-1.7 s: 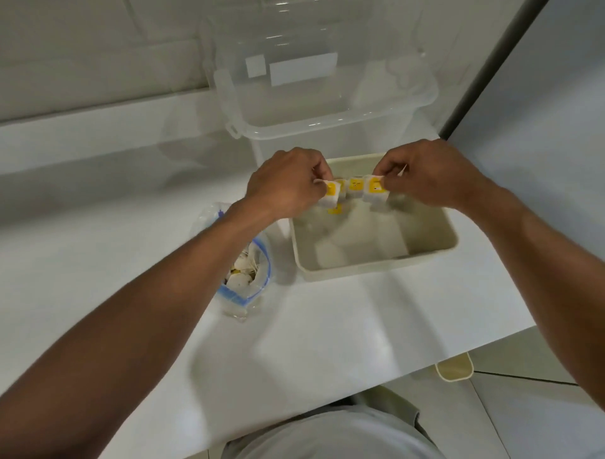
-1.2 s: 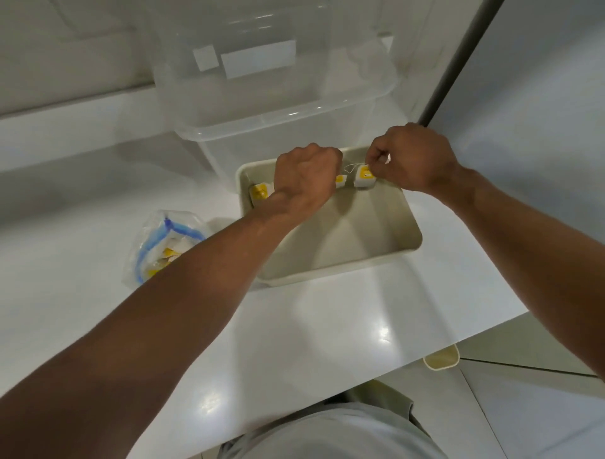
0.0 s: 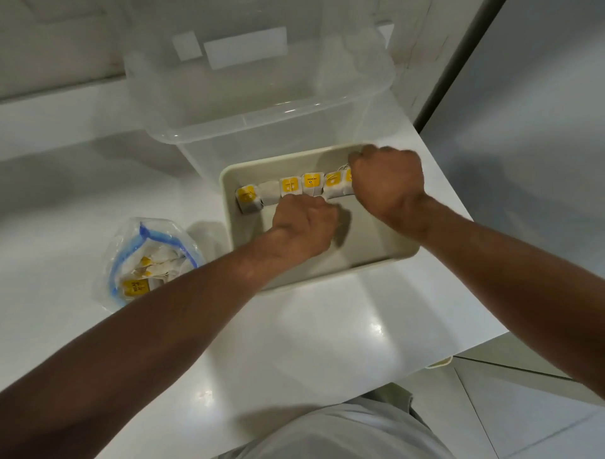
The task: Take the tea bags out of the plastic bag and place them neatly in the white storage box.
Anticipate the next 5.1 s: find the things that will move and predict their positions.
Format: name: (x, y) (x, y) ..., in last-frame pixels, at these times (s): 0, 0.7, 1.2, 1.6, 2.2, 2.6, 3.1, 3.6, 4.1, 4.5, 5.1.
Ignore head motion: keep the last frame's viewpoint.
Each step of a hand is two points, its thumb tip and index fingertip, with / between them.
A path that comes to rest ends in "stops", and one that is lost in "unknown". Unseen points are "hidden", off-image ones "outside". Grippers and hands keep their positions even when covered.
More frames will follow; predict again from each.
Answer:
white tea bag: hidden hidden hidden hidden hidden hidden hidden hidden (155, 265) (140, 270) (122, 256)
white tea bag: hidden hidden hidden hidden hidden hidden hidden (177, 286) (181, 274) (166, 280) (153, 266)
left hand: (323, 223)/(315, 223) (326, 211)/(328, 195) (329, 214)/(325, 189) (312, 210)/(305, 192) (307, 224)/(306, 199) (197, 245)/(202, 229) (147, 286)/(160, 277) (161, 273)/(163, 264) (145, 255)/(145, 246) (140, 256)/(141, 240) (114, 246)/(132, 234)
right hand: (363, 180)/(364, 170) (349, 203)/(348, 204) (348, 199)/(347, 198) (334, 200)/(331, 192) (313, 228)/(312, 212) (248, 308)/(251, 278) (175, 278)/(187, 266) (163, 293)/(175, 260) (184, 277)/(177, 254) (164, 271)/(157, 265) (152, 260)/(150, 258)

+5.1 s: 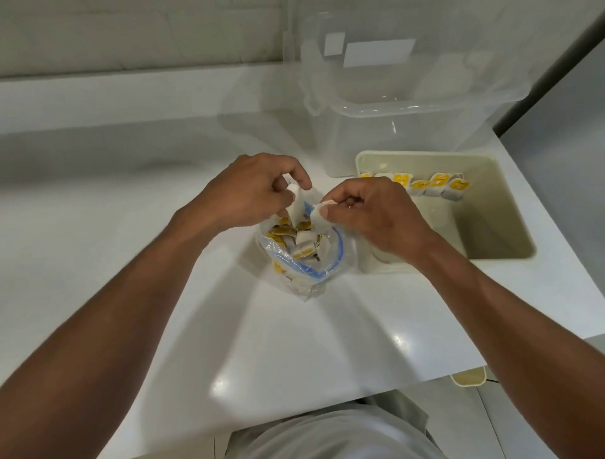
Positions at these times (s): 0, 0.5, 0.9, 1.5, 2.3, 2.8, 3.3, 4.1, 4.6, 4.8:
white tea bag: (295, 204) (302, 215) (302, 197) (298, 203) (389, 180) (373, 190) (367, 201) (363, 187) (361, 179) (362, 179)
white tea bag: (321, 217) (329, 215) (324, 224) (325, 220) (418, 185) (398, 188) (386, 196) (391, 179) (385, 183) (387, 183)
left hand: (290, 195)/(309, 187) (304, 202)/(311, 201) (300, 186)/(305, 190) (306, 191)/(314, 198) (398, 163)/(403, 160) (382, 171)/(383, 171) (376, 167)/(373, 171) (390, 198)/(386, 197) (380, 214)/(371, 211) (375, 218)/(369, 211)
right hand: (321, 212)/(320, 209) (328, 201)/(330, 205) (323, 213)/(325, 213) (325, 211)/(328, 212) (423, 175)/(421, 173) (402, 183)/(403, 180) (394, 188)/(390, 183) (403, 190)/(399, 187) (400, 200)/(399, 202) (400, 202)/(396, 201)

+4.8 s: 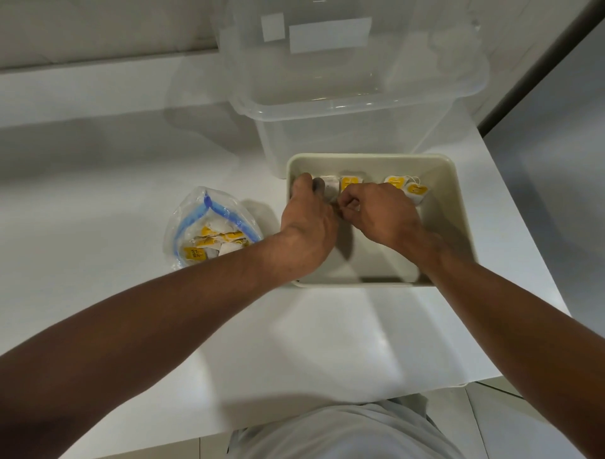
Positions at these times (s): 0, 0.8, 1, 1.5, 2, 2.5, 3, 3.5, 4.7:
tea bag with yellow tag: hidden hidden hidden hidden hidden (192, 255) (197, 213) (196, 219) (340, 173)
tea bag with yellow tag: hidden hidden hidden hidden (227, 267) (216, 265) (209, 255) (223, 241) (386, 192)
left hand: (314, 227)/(312, 218) (317, 205)/(314, 203) (296, 208)/(300, 205) (222, 232)/(232, 222) (218, 264)/(215, 259) (201, 233)/(195, 236) (200, 210)/(204, 207) (196, 212)/(213, 209) (326, 165)/(335, 160)
right hand: (344, 209)/(341, 208) (324, 223)/(322, 217) (320, 221)/(318, 216) (253, 236)/(247, 228) (229, 266)/(220, 249) (221, 265)/(229, 254) (221, 247)/(223, 245) (229, 227)/(230, 224) (394, 187)/(393, 179)

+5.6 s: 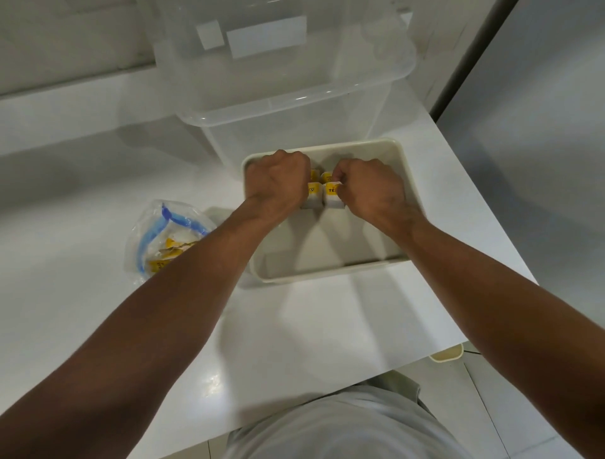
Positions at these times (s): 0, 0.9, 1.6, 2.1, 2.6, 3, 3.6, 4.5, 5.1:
tea bag with yellow tag: (313, 194) (310, 184) stops
tea bag with yellow tag: (333, 194) (334, 189) (331, 182) stops
tea bag with yellow tag: hidden hidden hidden hidden hidden hidden (188, 267) (204, 244) (208, 246)
left hand: (300, 181)/(302, 175) (316, 222)/(306, 205) (341, 231)/(311, 202) (340, 220)/(315, 191) (289, 204)/(287, 185) (194, 228)/(199, 216) (172, 259)/(174, 249) (198, 242)/(202, 234) (196, 246)/(204, 250)
right hand: (343, 185)/(336, 176) (339, 198)/(353, 194) (344, 194)/(336, 183) (335, 209)/(329, 199) (296, 216)/(294, 211) (219, 229)/(216, 224) (173, 270)/(180, 244) (209, 234)/(209, 234) (209, 235)/(216, 235)

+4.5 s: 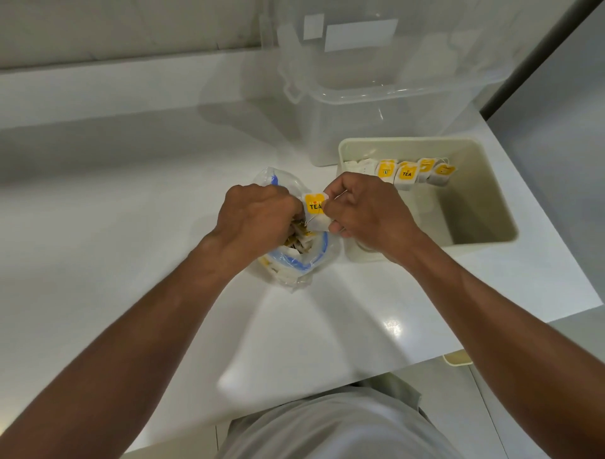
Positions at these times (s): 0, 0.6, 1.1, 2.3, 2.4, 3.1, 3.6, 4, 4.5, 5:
tea bag with yellow tag: (318, 211) (320, 214) (323, 211) (305, 209) (292, 231) (313, 193) (407, 176) (443, 188) (443, 188) (440, 173)
tea bag with yellow tag: hidden hidden (300, 226) (284, 188) (285, 190) (293, 177) (387, 164) (414, 185) (425, 183) (426, 174)
left hand: (298, 213)/(297, 207) (295, 217)/(298, 222) (297, 226)/(295, 222) (287, 186)/(294, 182) (284, 185)/(295, 182) (303, 180)/(302, 172) (401, 164)/(403, 155) (421, 174)/(426, 172) (426, 170)/(434, 171) (425, 159)/(428, 151)
right hand: (324, 203)/(324, 203) (325, 204)/(327, 205) (331, 202)/(332, 203) (309, 205)/(314, 204) (297, 227)/(300, 223) (320, 189)/(324, 188) (424, 170)/(417, 158) (454, 175)/(453, 172) (461, 170)/(462, 167) (467, 173)/(465, 169)

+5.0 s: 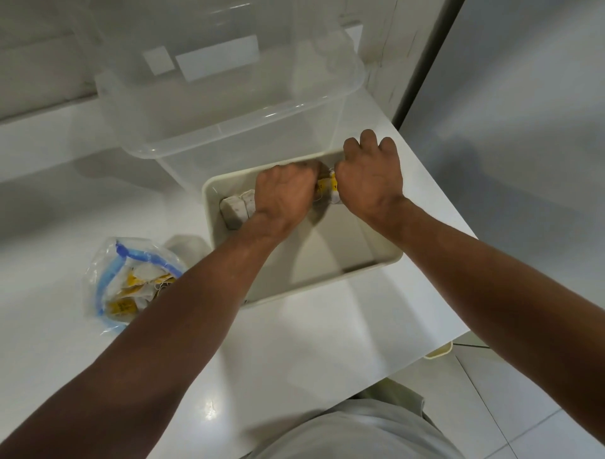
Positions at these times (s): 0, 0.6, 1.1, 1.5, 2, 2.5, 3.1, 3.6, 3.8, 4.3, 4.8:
white tea bag: hidden hidden hidden hidden hidden hidden hidden (159, 324) (165, 328) (150, 302) (152, 290)
left hand: (309, 181)/(314, 170) (315, 227)/(323, 194) (317, 220)/(321, 183) (320, 219)/(318, 177) (314, 230)/(304, 196) (224, 236)/(221, 212) (124, 296)/(131, 283) (139, 320)/(150, 305) (145, 318)/(150, 315) (138, 290)/(135, 289) (160, 313)/(165, 307)
right hand: (356, 189)/(355, 184) (332, 224)/(333, 212) (330, 204)/(339, 177) (336, 213)/(335, 210) (312, 218)/(314, 200) (251, 226)/(249, 217) (144, 310)/(127, 298) (162, 306)/(161, 288) (163, 317)/(161, 311) (152, 313)/(143, 288) (145, 287)/(151, 289)

